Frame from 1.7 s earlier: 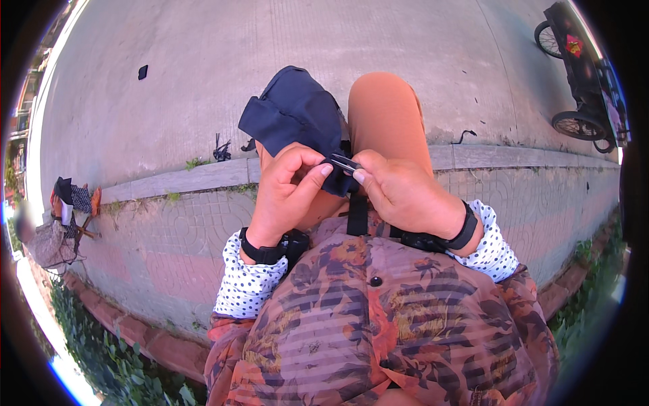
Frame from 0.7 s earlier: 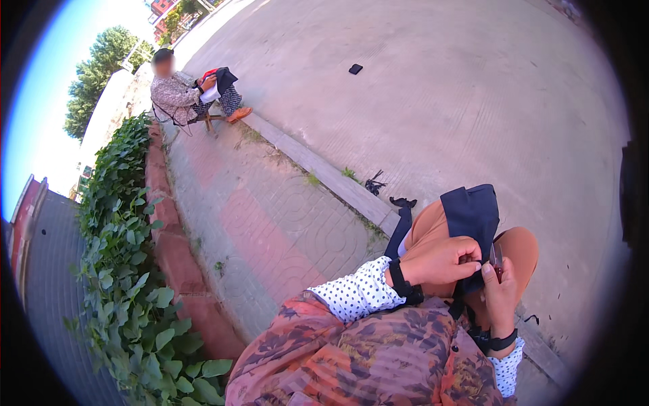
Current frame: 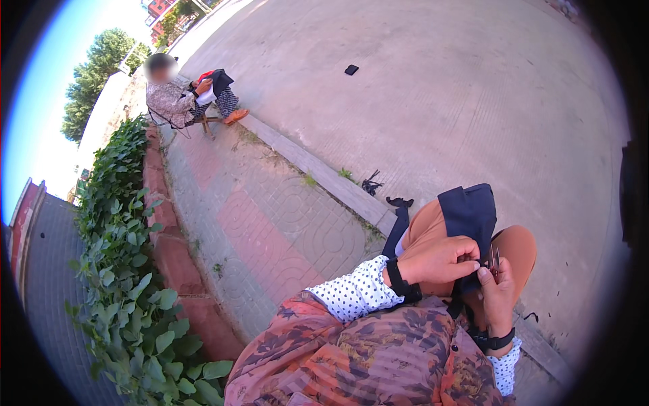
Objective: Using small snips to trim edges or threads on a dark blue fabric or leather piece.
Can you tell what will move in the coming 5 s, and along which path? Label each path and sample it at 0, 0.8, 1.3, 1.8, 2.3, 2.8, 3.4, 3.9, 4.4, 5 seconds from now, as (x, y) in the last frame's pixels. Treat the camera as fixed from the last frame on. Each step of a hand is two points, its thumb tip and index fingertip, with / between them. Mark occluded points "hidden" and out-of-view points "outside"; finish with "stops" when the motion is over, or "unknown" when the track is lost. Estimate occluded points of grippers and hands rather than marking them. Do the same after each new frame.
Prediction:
dark blue fabric piece: (471, 217) (469, 204) (473, 204) (478, 207) stops
small red-handled thread snips: (495, 264) (506, 234) (489, 229) (490, 238) (490, 241) (483, 261) (481, 258) (486, 246) (481, 262) (480, 259)
left hand: (473, 267)/(470, 261) (474, 236)/(473, 235) (461, 230)/(462, 236) (463, 239)/(465, 241) (464, 246)/(466, 247) (464, 245)/(465, 247) (463, 250)/(465, 249) (465, 257)/(467, 255) stops
right hand: (482, 268)/(486, 267) (488, 236)/(491, 228) (478, 233)/(475, 232) (478, 243)/(479, 243) (476, 245)/(475, 248) (483, 271)/(484, 275) (482, 271)/(486, 277) (485, 258)/(487, 265) (484, 274)/(487, 281) (483, 273)/(488, 278)

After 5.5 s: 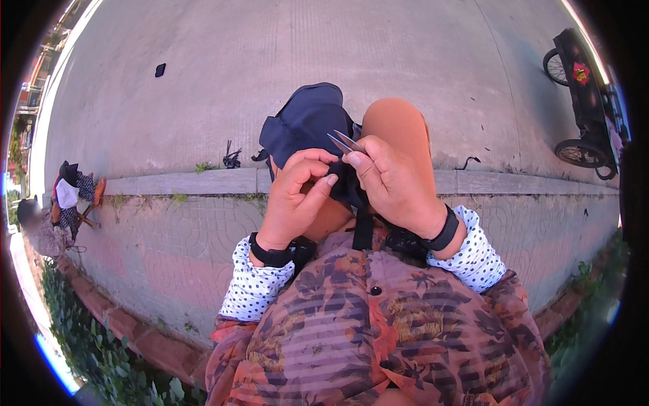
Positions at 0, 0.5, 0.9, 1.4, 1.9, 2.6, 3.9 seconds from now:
small red-handled thread snips: (349, 145) (353, 152) (359, 147) (356, 145) (367, 148) (353, 178) (355, 153)
right hand: (351, 161)/(361, 165) (344, 168)/(347, 166) (346, 162)/(351, 167) (346, 155)/(351, 161) (369, 164)/(366, 173) (366, 192)/(376, 191) (346, 175)/(349, 167)

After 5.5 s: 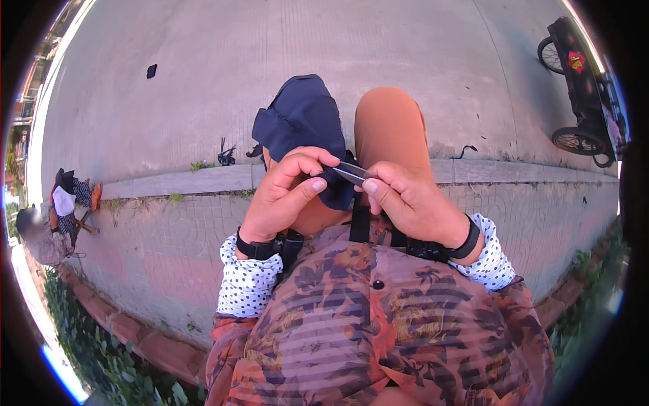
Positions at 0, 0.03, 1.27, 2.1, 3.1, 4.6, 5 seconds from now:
small red-handled thread snips: (355, 175) (353, 178) (346, 171) (355, 182) (370, 153) (480, 122) (374, 155)
right hand: (371, 178)/(368, 185) (368, 184)/(368, 190) (358, 184)/(365, 187) (367, 192)/(373, 198) (358, 165)/(356, 153) (462, 123)/(460, 121) (347, 178)/(347, 167)

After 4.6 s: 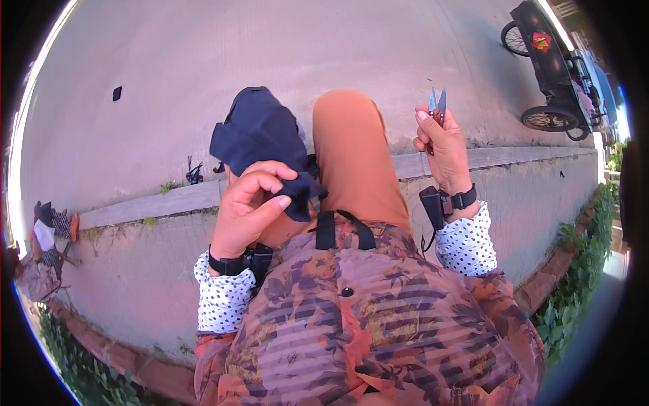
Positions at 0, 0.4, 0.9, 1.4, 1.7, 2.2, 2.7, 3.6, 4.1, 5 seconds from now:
dark blue fabric piece: (262, 134) (254, 134) (251, 135) (253, 135) (253, 135) (254, 134) (252, 136) (252, 138) (249, 135) (247, 128)
small red-handled thread snips: (437, 112) (329, 160) (328, 161) (331, 164) (351, 138) (443, 104) (326, 214) (333, 192) (326, 163) (290, 139)
left hand: (285, 204)/(279, 195) (285, 203)/(281, 197) (288, 200)/(283, 193) (289, 200)/(287, 194) (287, 199)/(286, 195) (288, 197)/(286, 194) (289, 194)/(288, 191) (299, 203)/(292, 200) (276, 194)/(269, 197) (250, 184)/(249, 189)
right hand: (418, 115)/(417, 113) (304, 186)/(304, 175) (310, 184)/(306, 179) (309, 186)/(309, 176) (324, 158)/(324, 161) (430, 104)/(431, 97) (327, 197)/(314, 189) (319, 199)/(321, 189) (307, 184)/(312, 177) (276, 167)/(279, 159)

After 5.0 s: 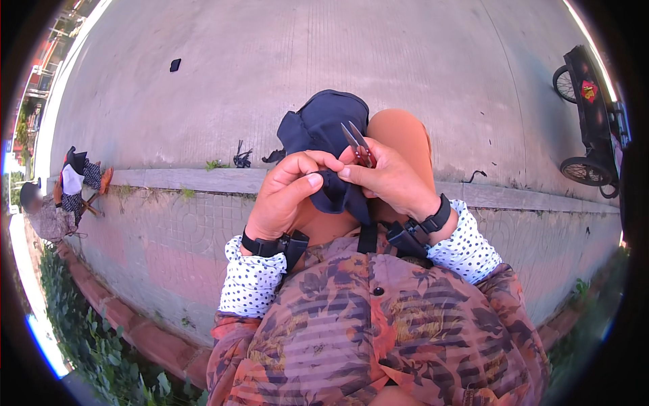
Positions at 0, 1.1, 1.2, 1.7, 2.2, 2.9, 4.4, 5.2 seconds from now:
dark blue fabric piece: (322, 127) (327, 130) (326, 130) (324, 129) (320, 132) (323, 132) (308, 134) (306, 136)
small red-handled thread snips: (359, 146) (357, 186) (357, 186) (350, 178) (365, 136) (359, 189) (395, 156) (376, 162)
left hand: (317, 179)/(315, 183) (336, 193)/(331, 193) (337, 193)/(332, 193) (334, 188)/(330, 188) (337, 189)/(332, 190) (334, 190)/(330, 190) (343, 187)/(331, 189) (351, 192)/(338, 188)
right hand: (342, 169)/(344, 162) (364, 199)/(369, 209) (364, 197)/(365, 208) (356, 188)/(355, 200) (364, 152)/(356, 169) (362, 201)/(367, 211) (374, 178)/(382, 167) (360, 179)/(369, 170)

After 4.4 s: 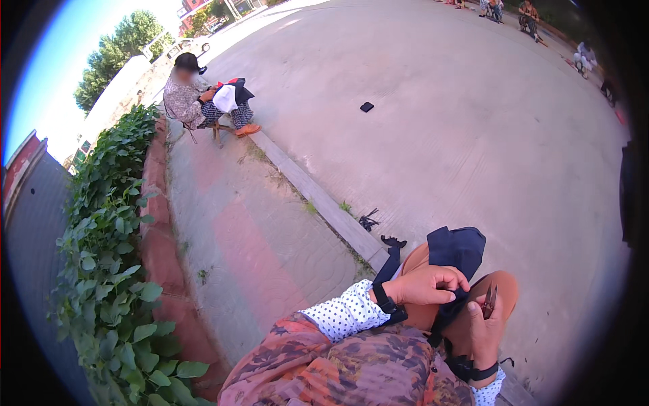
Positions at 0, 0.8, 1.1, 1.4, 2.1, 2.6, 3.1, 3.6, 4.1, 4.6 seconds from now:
dark blue fabric piece: (456, 252) (455, 252) (466, 257) (474, 261) (455, 256) (461, 243) (458, 247) (463, 249) stops
small red-handled thread snips: (489, 301) (477, 297) (475, 302) (463, 289) (470, 296) (478, 266) (470, 271) (474, 270) (477, 270) (472, 274)
left hand: (451, 298)/(444, 294) (454, 305)/(449, 297) (461, 312)/(456, 294) (445, 299)/(441, 291) (449, 306)/(446, 299) (458, 273)/(451, 273) (451, 277)/(449, 279) (448, 272)/(446, 276) (449, 268)/(447, 274) (449, 274)/(448, 278)
right hand: (468, 306)/(476, 303) (460, 302)/(470, 299) (461, 304)/(469, 302) (450, 299)/(454, 293) (455, 303)/(459, 300) (463, 271)/(466, 269) (458, 276)/(459, 275) (462, 273)/(459, 273) (466, 273)/(463, 275) (458, 277)/(458, 279)

